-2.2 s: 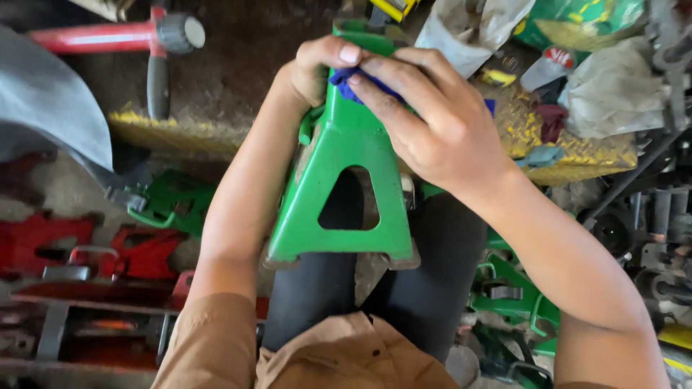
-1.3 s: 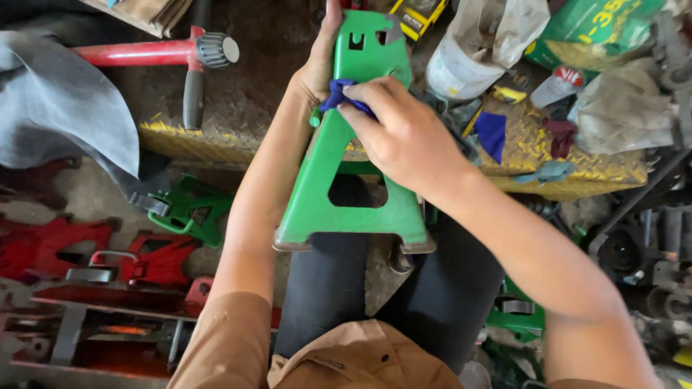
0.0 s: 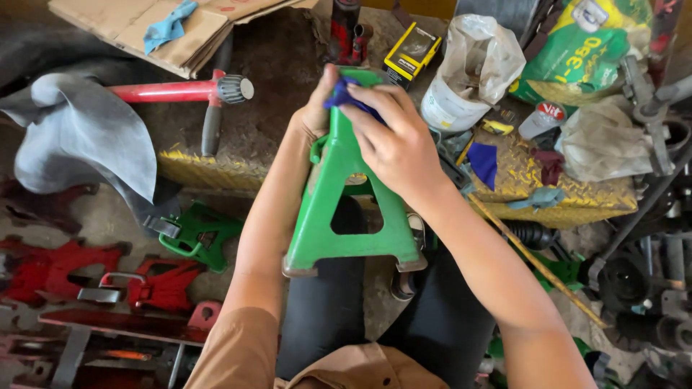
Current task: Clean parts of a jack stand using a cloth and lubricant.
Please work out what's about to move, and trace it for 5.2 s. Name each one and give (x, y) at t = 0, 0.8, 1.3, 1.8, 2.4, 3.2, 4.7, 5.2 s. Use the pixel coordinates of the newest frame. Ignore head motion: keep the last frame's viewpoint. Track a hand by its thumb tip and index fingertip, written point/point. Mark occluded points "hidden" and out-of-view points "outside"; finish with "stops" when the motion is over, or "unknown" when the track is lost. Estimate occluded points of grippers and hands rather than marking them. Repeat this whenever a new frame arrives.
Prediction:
green jack stand base: (348, 173) (342, 165) (344, 151) (339, 149) (344, 157) (351, 156) (336, 128) (343, 127)
crumpled blue cloth: (348, 97) (372, 140) (327, 167) (308, 160) (305, 239) (374, 129) (368, 123) (359, 123)
left hand: (325, 68)/(370, 83) (292, 72)/(366, 80) (325, 60)/(366, 72) (320, 65)/(365, 72) (317, 66)/(359, 78) (333, 78)/(358, 74) (326, 75)/(305, 68) (344, 79)/(331, 85)
right hand: (359, 120)/(349, 102) (365, 150)/(370, 136) (338, 188)/(329, 175) (334, 177)/(318, 166) (324, 259)/(310, 247) (380, 147)/(371, 134) (368, 134)/(364, 121) (363, 143)/(355, 126)

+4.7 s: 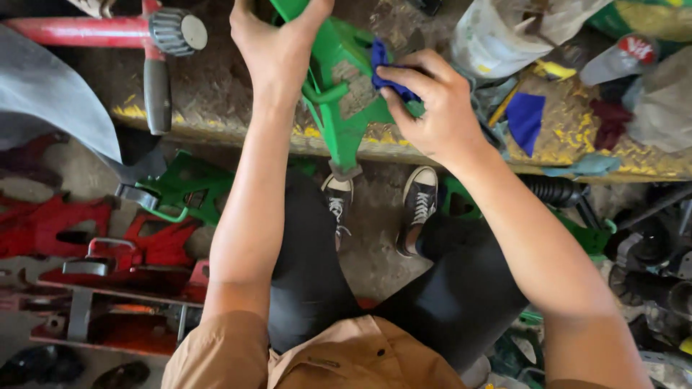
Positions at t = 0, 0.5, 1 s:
green jack stand base: (341, 76) (349, 64) (361, 58)
crumpled blue cloth: (387, 71) (373, 67) (384, 75)
left hand: outside outside (359, 1)/outside
right hand: (386, 88)/(381, 70) (377, 95)/(366, 72) (377, 87)/(382, 34)

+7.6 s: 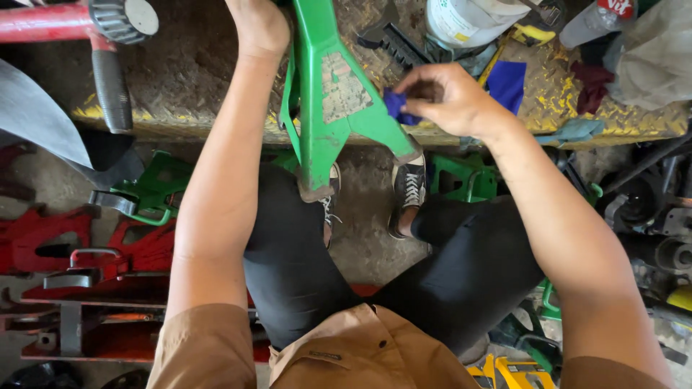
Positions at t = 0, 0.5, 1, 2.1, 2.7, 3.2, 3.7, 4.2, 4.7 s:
green jack stand base: hidden (331, 81) (332, 85) (333, 87) (328, 85) (322, 79) (326, 73) (315, 78) (329, 71)
crumpled blue cloth: (398, 106) (345, 36) outside (353, 33) outside (345, 10) outside outside (307, 49)
right hand: (403, 108)/(393, 94) (351, 46)/(350, 28) outside (344, 1)/outside outside outside (305, 9)/outside (309, 54)/(306, 15) (294, 135)/(300, 52)

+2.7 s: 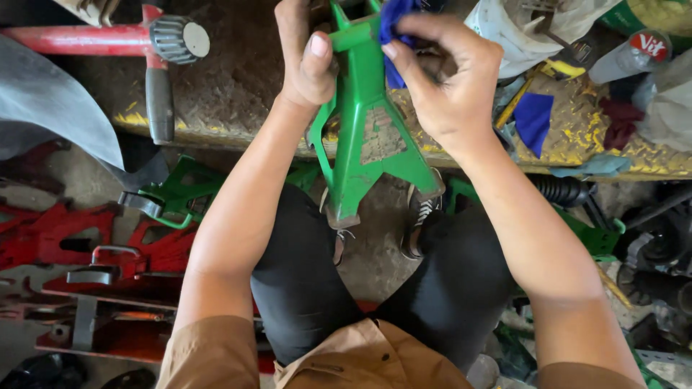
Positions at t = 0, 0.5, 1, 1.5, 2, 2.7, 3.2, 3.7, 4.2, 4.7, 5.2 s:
green jack stand base: (365, 113) (360, 108) (362, 101) (351, 105) (365, 100) (376, 100) (385, 101) (385, 102) (378, 99) (379, 103) (367, 102)
crumpled blue cloth: (396, 38) (390, 48) (359, 26) (369, 21) (351, 81) hidden hidden (329, 153) (346, 124) (341, 173) (355, 163)
left hand: (324, 44)/outside (329, 24)/(353, 15) (352, 9)/(363, 12) (342, 5)/(354, 12) (343, 7)/outside unknown
right hand: (390, 43)/(399, 16) (385, 32)/(383, 26) (356, 47)/(347, 30) (352, 85)/(353, 51) (329, 159)/(343, 84) (316, 158)/(344, 106) (320, 147)/(335, 97) (335, 198)/(337, 170) (335, 193)/(353, 127) (362, 221)/(352, 165) (372, 220)/(361, 162)

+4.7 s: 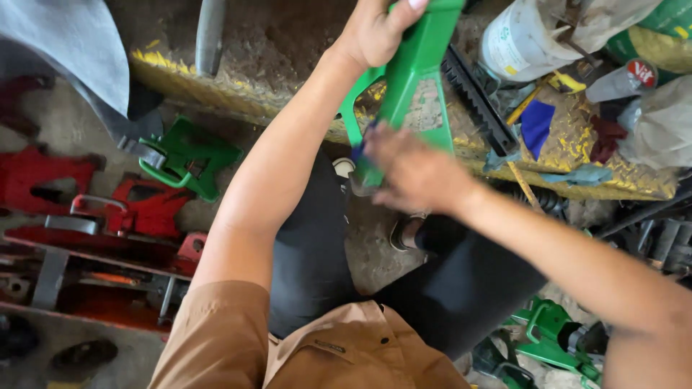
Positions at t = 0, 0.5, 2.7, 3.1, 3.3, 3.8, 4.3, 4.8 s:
green jack stand base: (409, 84) (396, 82) hidden (383, 63) (396, 80) (402, 98) stops
crumpled blue cloth: (365, 146) (380, 138) (437, 144) (432, 76) (466, 33) (438, 51) (440, 31) (438, 33)
left hand: (422, 1)/outside outside unknown
right hand: (378, 197)/(378, 139) (388, 197)/(386, 138) (396, 200)/(444, 143) (426, 97)/(441, 72) (457, 45)/(449, 46) (437, 36)/(442, 46) (444, 24)/(438, 33) (428, 37)/outside

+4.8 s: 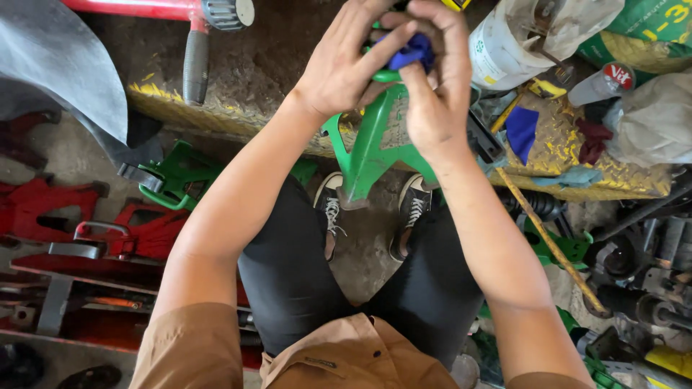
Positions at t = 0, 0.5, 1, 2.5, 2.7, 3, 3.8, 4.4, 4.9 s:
green jack stand base: (384, 110) (386, 108) (389, 112) hidden hidden hidden (379, 92) (390, 106) (394, 107)
crumpled blue cloth: (411, 52) (406, 59) (417, 64) (364, 7) (356, 16) (357, 8) (352, 6) (366, 11) (402, 19)
left hand: (397, 81)/(411, 25) (395, 68)/(394, 39) (409, 79)/(406, 51) (366, 14)/outside (370, 18)/outside (360, 24)/outside outside (374, 16)/(377, 4) (399, 27)/outside
right hand: (400, 58)/(416, 19) (399, 71)/(422, 18) (397, 82)/(437, 19) unknown

